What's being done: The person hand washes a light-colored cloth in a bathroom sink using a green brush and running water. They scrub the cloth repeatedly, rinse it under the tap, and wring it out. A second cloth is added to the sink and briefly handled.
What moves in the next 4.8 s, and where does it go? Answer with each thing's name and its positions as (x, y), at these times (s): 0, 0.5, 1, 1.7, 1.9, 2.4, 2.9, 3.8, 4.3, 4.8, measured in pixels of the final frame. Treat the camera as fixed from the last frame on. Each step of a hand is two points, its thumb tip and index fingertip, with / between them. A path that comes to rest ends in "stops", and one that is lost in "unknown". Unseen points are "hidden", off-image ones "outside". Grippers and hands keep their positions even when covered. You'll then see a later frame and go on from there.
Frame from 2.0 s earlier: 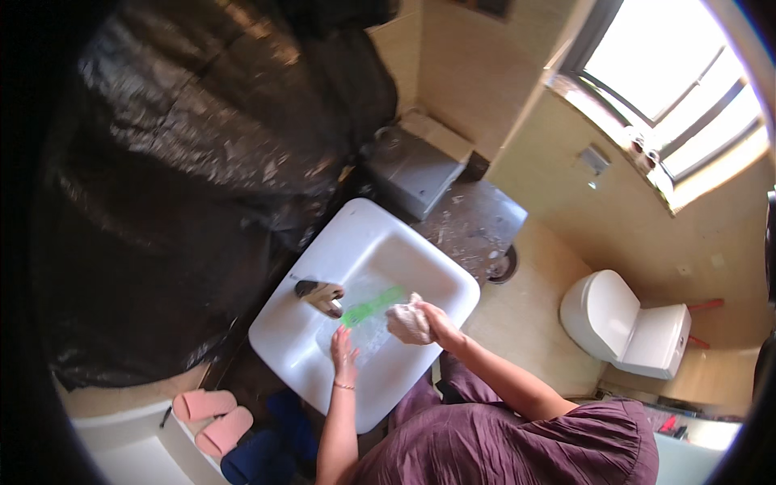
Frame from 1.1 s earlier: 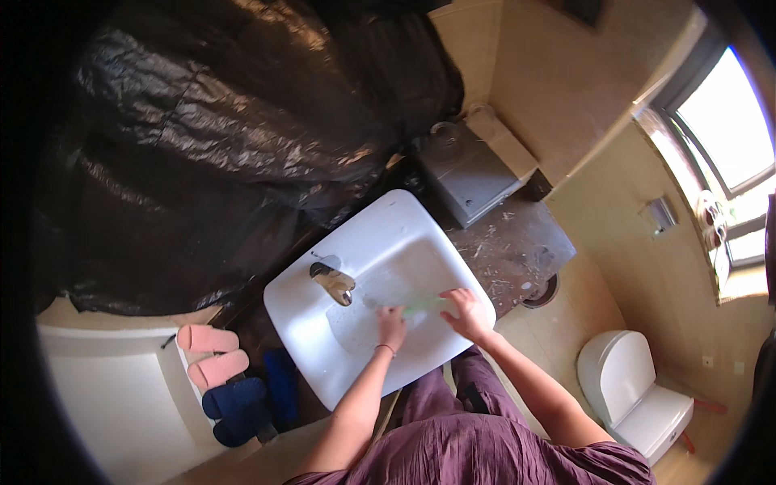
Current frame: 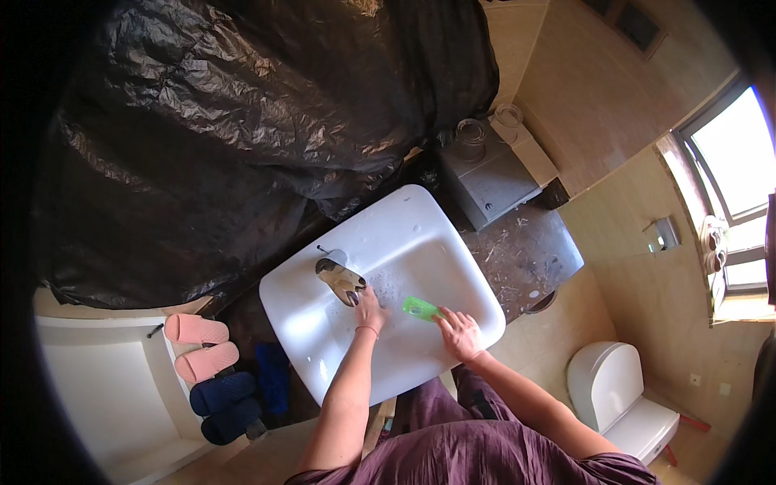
green scrub brush: (430, 313) (431, 311) (431, 311) (433, 311) (432, 312) (433, 311) (433, 312) (433, 311) (432, 311) (371, 279)
right hand: (447, 329)/(437, 316) (446, 326)/(440, 315) (446, 327)/(441, 314) (445, 328)/(441, 314) (444, 324)/(441, 316) (445, 328)/(441, 315) (444, 324)/(442, 315) (444, 328)/(440, 315) (444, 327)/(440, 314) (369, 275)/(366, 288)

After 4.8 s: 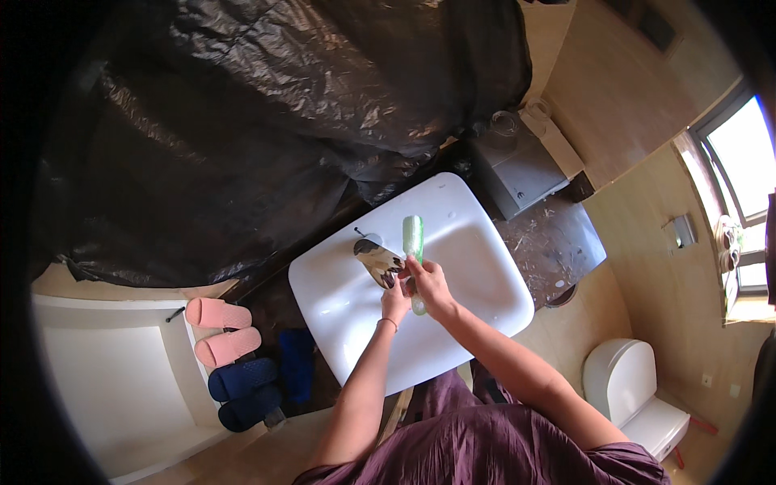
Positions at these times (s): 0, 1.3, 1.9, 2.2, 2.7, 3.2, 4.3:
green scrub brush: (415, 257) (412, 301) (416, 301) (427, 304) (402, 293) (395, 292) (449, 248)
left hand: (413, 289)/(401, 273) (382, 276)/(399, 275) (393, 281)/(403, 278) (400, 277)/(407, 272) (365, 287)/(395, 274) (367, 295)/(389, 283) (407, 288)/(404, 280)
right hand: (408, 257)/(403, 270) (401, 293)/(406, 307) (389, 288)/(387, 283) (407, 273)/(412, 271) (416, 296)/(422, 293) (401, 290)/(409, 290) (467, 255)/(462, 261)

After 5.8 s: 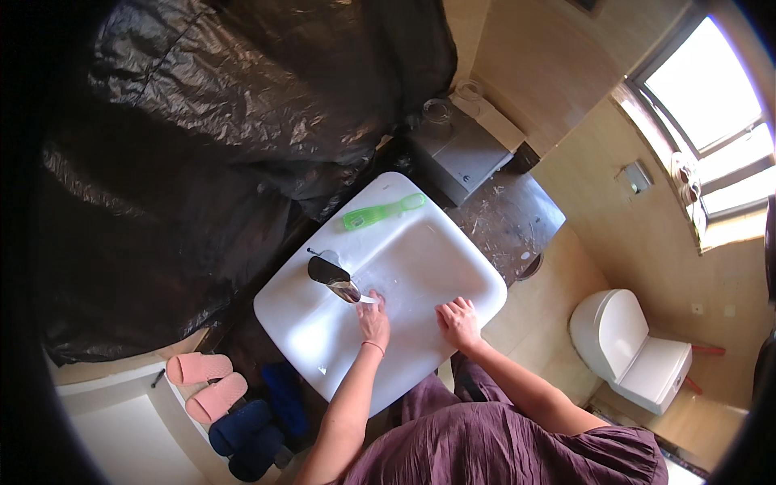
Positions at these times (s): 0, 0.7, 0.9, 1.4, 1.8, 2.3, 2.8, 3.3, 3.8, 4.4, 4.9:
light beige cloth: hidden hidden (520, 242) (520, 242) (520, 242) (530, 268) (570, 309) (518, 297) (418, 287) (370, 329) (370, 329)
purple cloth: hidden hidden (522, 260) (522, 260) (522, 260) (551, 278) (598, 309) (566, 295) (359, 322) hidden hidden
gray bucket with red handle: (530, 266) (530, 266) (530, 266) (530, 266) (524, 248) (544, 267) (591, 303) (532, 313) (438, 344) (402, 350) (454, 325)
left hand: (380, 311)/(379, 297) (440, 323)/(431, 298) (488, 315)/(466, 289) (480, 317)/(465, 294) (469, 324)/(457, 303) (478, 324)/(461, 296) (498, 312)/(474, 285) (468, 298)/(474, 283) (463, 342)/(472, 337) (443, 323)/(457, 305) (432, 322)/(427, 297)
right hand: (442, 313)/(442, 312) (446, 319)/(449, 311) (508, 298)/(513, 300) (514, 292)/(513, 295) (517, 278)/(515, 281) (540, 295)/(546, 295) (612, 328)/(612, 331) (585, 291)/(593, 246) (413, 300)/(399, 268) (393, 310)/(369, 274) (551, 302)/(560, 259)

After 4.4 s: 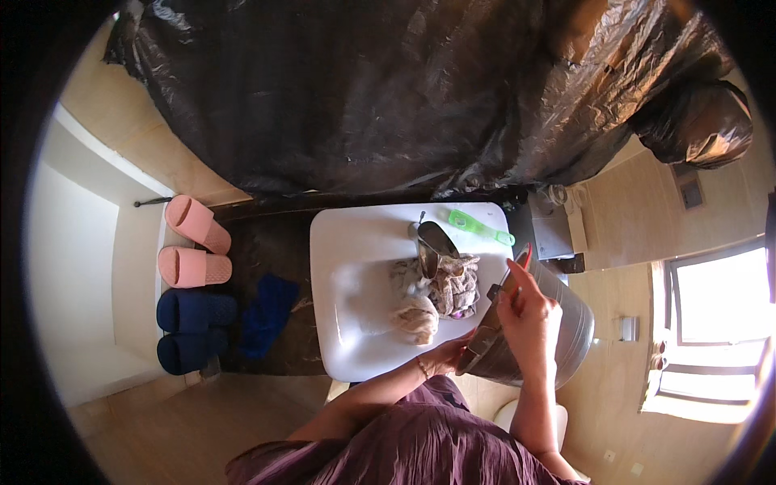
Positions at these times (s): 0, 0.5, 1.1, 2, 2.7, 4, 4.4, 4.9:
gray bucket with red handle: (530, 325) (538, 331) (458, 307) (479, 315) (493, 317) (567, 380) (508, 369) (503, 337)
left hand: (472, 337)/(486, 330) (467, 332)/(467, 312) (379, 284)/(382, 277) (378, 312)/(368, 316) (401, 336)/(411, 334) (483, 315)/(491, 297) (432, 317)/(442, 293) (406, 320)/(415, 291)
right hand: (510, 299)/(516, 266) (571, 358)/(588, 335) (490, 307)/(502, 282) (509, 304)/(518, 271) (472, 322)/(474, 290) (555, 410)/(552, 411) (479, 385)/(476, 384) (467, 345)/(468, 344)

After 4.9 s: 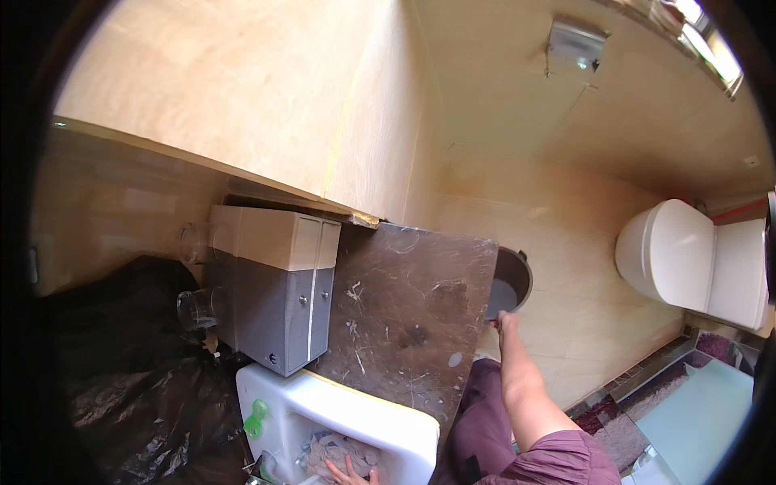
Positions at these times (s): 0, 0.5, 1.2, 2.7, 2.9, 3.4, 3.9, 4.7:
purple cloth: hidden hidden (357, 448) (365, 442) (357, 441) (369, 444) (381, 446) (365, 455)
gray bucket with red handle: (501, 284) (471, 235) hidden hidden hidden hidden hidden hidden
left hand: (376, 470)/(344, 456) (374, 468)/(340, 455) (359, 459)/(346, 459) (351, 446)/(340, 444) (347, 447)/(341, 444) (357, 450)/(341, 438) (362, 442)/(350, 436) (362, 439)/(344, 429)
right hand: (499, 315)/(499, 308) (474, 288)/(475, 284) (528, 322)/(527, 316) (360, 433)/(349, 422) (340, 435)/(331, 421) (355, 446)/(354, 444) (351, 433)/(343, 428) (352, 424)/(345, 412)

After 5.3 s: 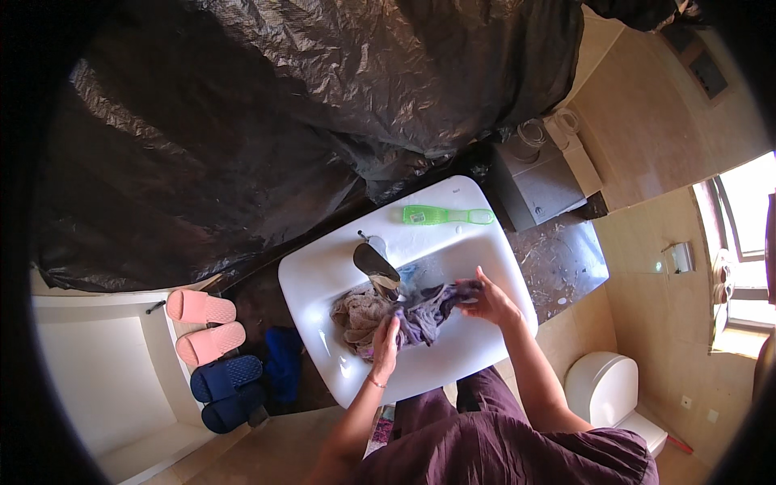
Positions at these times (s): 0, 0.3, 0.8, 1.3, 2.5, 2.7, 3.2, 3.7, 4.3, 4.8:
light beige cloth: (360, 320) (360, 320) (360, 320) (360, 320) (360, 320) (360, 320) (360, 320) (360, 320) (360, 320) (383, 324)
purple cloth: (430, 309) (435, 300) (422, 297) (445, 289) (433, 296) (418, 319) (426, 320) (455, 300) (431, 303) (449, 289)
left hand: (395, 320)/(401, 319) (419, 332)/(416, 318) (425, 317)/(416, 305) (414, 313)/(412, 306) (419, 319)/(415, 305) (392, 307)/(409, 299) (447, 317)/(442, 300) (427, 327)/(415, 307) (427, 316)/(420, 299) (407, 328)/(396, 319)
right hand: (476, 268)/(459, 283) (453, 292)/(465, 277) (427, 278)/(427, 265) (459, 289)/(462, 266) (442, 278)/(443, 272) (419, 298)/(420, 294) (425, 284)/(436, 292) (435, 313)/(435, 293) (440, 305)/(417, 278) (429, 329)/(426, 318)

